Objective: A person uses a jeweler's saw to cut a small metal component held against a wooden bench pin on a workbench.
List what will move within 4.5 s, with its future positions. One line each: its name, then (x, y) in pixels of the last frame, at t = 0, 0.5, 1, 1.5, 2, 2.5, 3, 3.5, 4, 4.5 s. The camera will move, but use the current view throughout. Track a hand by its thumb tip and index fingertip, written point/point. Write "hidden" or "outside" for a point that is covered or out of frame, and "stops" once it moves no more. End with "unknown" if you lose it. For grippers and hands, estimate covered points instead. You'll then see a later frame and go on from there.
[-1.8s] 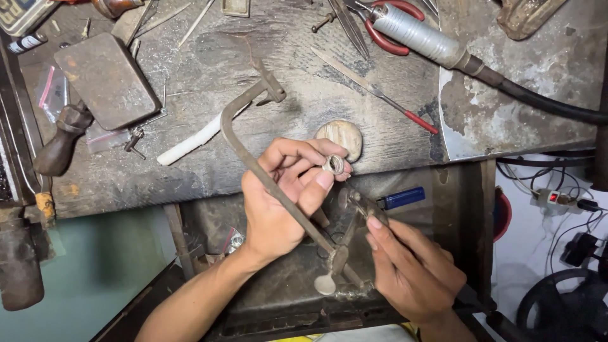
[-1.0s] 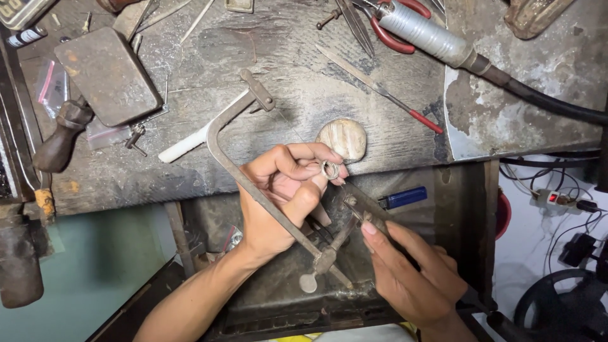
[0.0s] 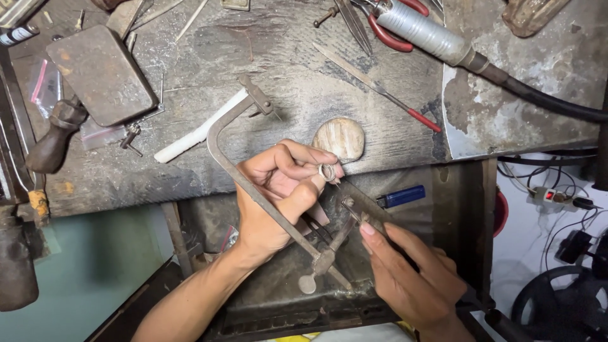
jeweler's saw with wooden handle: (270, 209) (284, 196) (385, 127) (370, 143) (343, 154) (343, 150) (346, 170) (342, 146) (347, 173) (347, 163)
small silver ring: (328, 173) (335, 167) (339, 147) (340, 143) (315, 147) stops
left hand: (320, 175)/(302, 186) (331, 172)/(319, 172) (341, 156)/(337, 145) (325, 148)/(330, 146) (314, 152)/(308, 153) (302, 149)/(307, 158) (307, 148)/(306, 161) (303, 149)/(305, 162) (307, 149)/(306, 164) (307, 150)/(309, 160)
right hand: (373, 232)/(366, 229) (376, 226)/(376, 221) (388, 231)/(389, 204) (380, 231)/(389, 217) (356, 233)/(362, 219) (344, 236)/(347, 221) (342, 251)/(350, 236) (342, 233)/(347, 214) (344, 256)/(353, 237) (344, 242)/(351, 222)

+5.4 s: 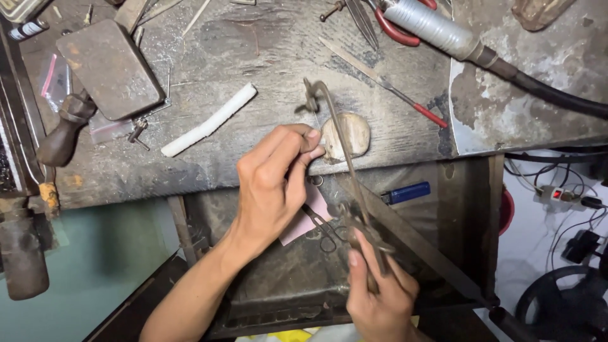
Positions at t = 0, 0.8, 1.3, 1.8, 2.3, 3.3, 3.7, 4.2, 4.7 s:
jeweler's saw with wooden handle: (350, 166) (461, 107) (455, 97) (456, 102) (458, 88) (451, 94) (451, 100) (470, 89) (466, 104)
small silver ring: (319, 143) (358, 178) (357, 180) (358, 181) (355, 180) (357, 177) (358, 182) stops
left hand: (310, 142)/(313, 151) (350, 183)/(348, 173) (346, 181)/(354, 172) (347, 186)/(354, 174) (344, 181)/(350, 174) (354, 185)/(352, 170) (357, 188)/(349, 184) (353, 190)/(356, 181) (350, 188)/(357, 178)
right hand: (352, 249)/(359, 228) (368, 191)/(397, 154) (365, 185)/(391, 148) (366, 183)/(396, 144) (367, 182)/(393, 141) (370, 178)/(399, 140) (368, 181)/(399, 144) (373, 180)/(404, 138) (372, 183)/(404, 147)

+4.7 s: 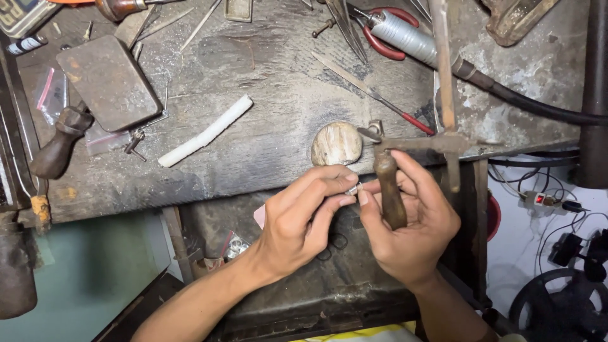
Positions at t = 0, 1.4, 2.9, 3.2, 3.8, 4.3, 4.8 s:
jeweler's saw with wooden handle: (447, 112) (460, 106) (430, 116) (446, 111) (433, 116) (430, 121) (436, 121)
small silver ring: (354, 189) (359, 194) (356, 190) (355, 191) (353, 186) (351, 186) (338, 175)
left hand: (343, 193)/(349, 183) (347, 198)/(348, 194) (348, 194)/(348, 189) (353, 196)/(347, 188) (349, 192)/(347, 183) (345, 187)/(351, 179) (336, 179)/(339, 168)
right hand: (364, 188)/(393, 153) (368, 192)/(398, 153) (365, 193)/(390, 160) (367, 190)/(394, 156) (363, 188)/(391, 156) (366, 188)/(393, 159) (365, 200)/(396, 166)

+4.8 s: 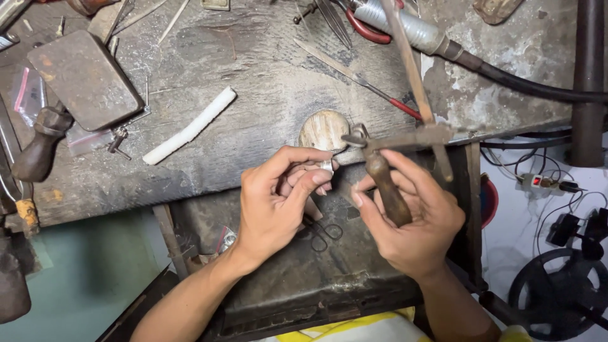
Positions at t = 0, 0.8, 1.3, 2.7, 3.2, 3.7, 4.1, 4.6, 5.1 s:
jeweler's saw with wooden handle: (424, 106) (285, 168) (279, 166) (310, 160) (313, 157) (313, 154) (304, 147) (321, 165) (319, 158)
small silver ring: (326, 166) (322, 136) (320, 136) (324, 134) (326, 131) (327, 132) stops
left hand: (324, 170)/(326, 159) (324, 147)/(320, 133) (324, 147)/(315, 136) (312, 135)/(320, 131) (312, 136)/(324, 140) (317, 136)/(324, 136) (316, 141)/(325, 136) (317, 138)/(328, 145) (320, 137)/(327, 147)
right hand: (355, 191)/(384, 154) (363, 217)/(377, 197) (356, 211)/(360, 192) (371, 207)/(365, 188) (369, 206)/(365, 186) (370, 201)/(363, 180) (369, 198)/(359, 178) (376, 217)/(369, 195) (384, 222)/(365, 187)

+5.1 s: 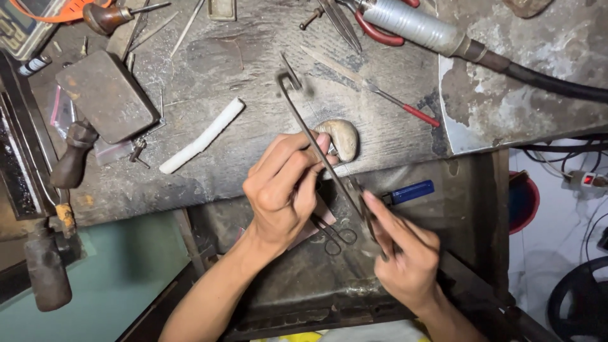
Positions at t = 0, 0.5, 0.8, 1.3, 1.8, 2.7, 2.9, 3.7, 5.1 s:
jeweler's saw with wooden handle: (328, 165) (326, 167) (329, 173) (320, 162) (326, 171) (332, 168) (377, 152) (283, 177) (294, 176)
left hand: (320, 151)/(329, 160) (317, 153)/(330, 159) (318, 153)/(330, 159) (320, 153)/(330, 157) (317, 153)/(330, 159) (317, 154)/(314, 160) (323, 153)/(317, 146) (321, 157)/(318, 154) (321, 151)/(317, 153)
right hand: (394, 232)/(373, 197) (374, 221)/(374, 199) (386, 225)/(377, 202) (381, 218)/(371, 196) (383, 226)/(376, 205) (388, 236)/(380, 211) (386, 235)/(377, 203) (366, 213)/(364, 197) (368, 218)/(366, 201)

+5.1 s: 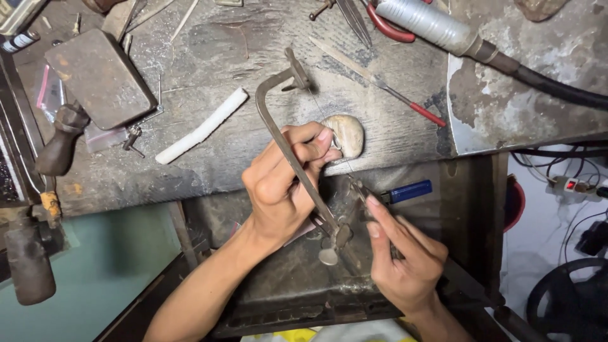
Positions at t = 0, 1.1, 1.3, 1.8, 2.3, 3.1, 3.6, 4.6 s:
jeweler's saw with wooden handle: (298, 171) (295, 162) (297, 168) (302, 167) (368, 152) (383, 130) (384, 128) (391, 124)
small silver ring: (333, 143) (333, 144) (333, 145) (334, 146) (330, 146) (324, 146) (319, 141) (317, 151)
left hand: (329, 146)/(326, 148) (327, 147)/(325, 150) (327, 147)/(325, 150) (328, 148)/(325, 148) (326, 146)/(328, 139) (334, 153)/(317, 156) (332, 155)/(318, 130) (311, 155)/(311, 139)
right hand: (372, 216)/(371, 199) (367, 209)/(369, 191) (369, 211)/(369, 193) (372, 211)/(372, 192) (399, 210)/(404, 181) (394, 205)/(392, 174) (393, 205)/(391, 174) (390, 207)/(385, 174)

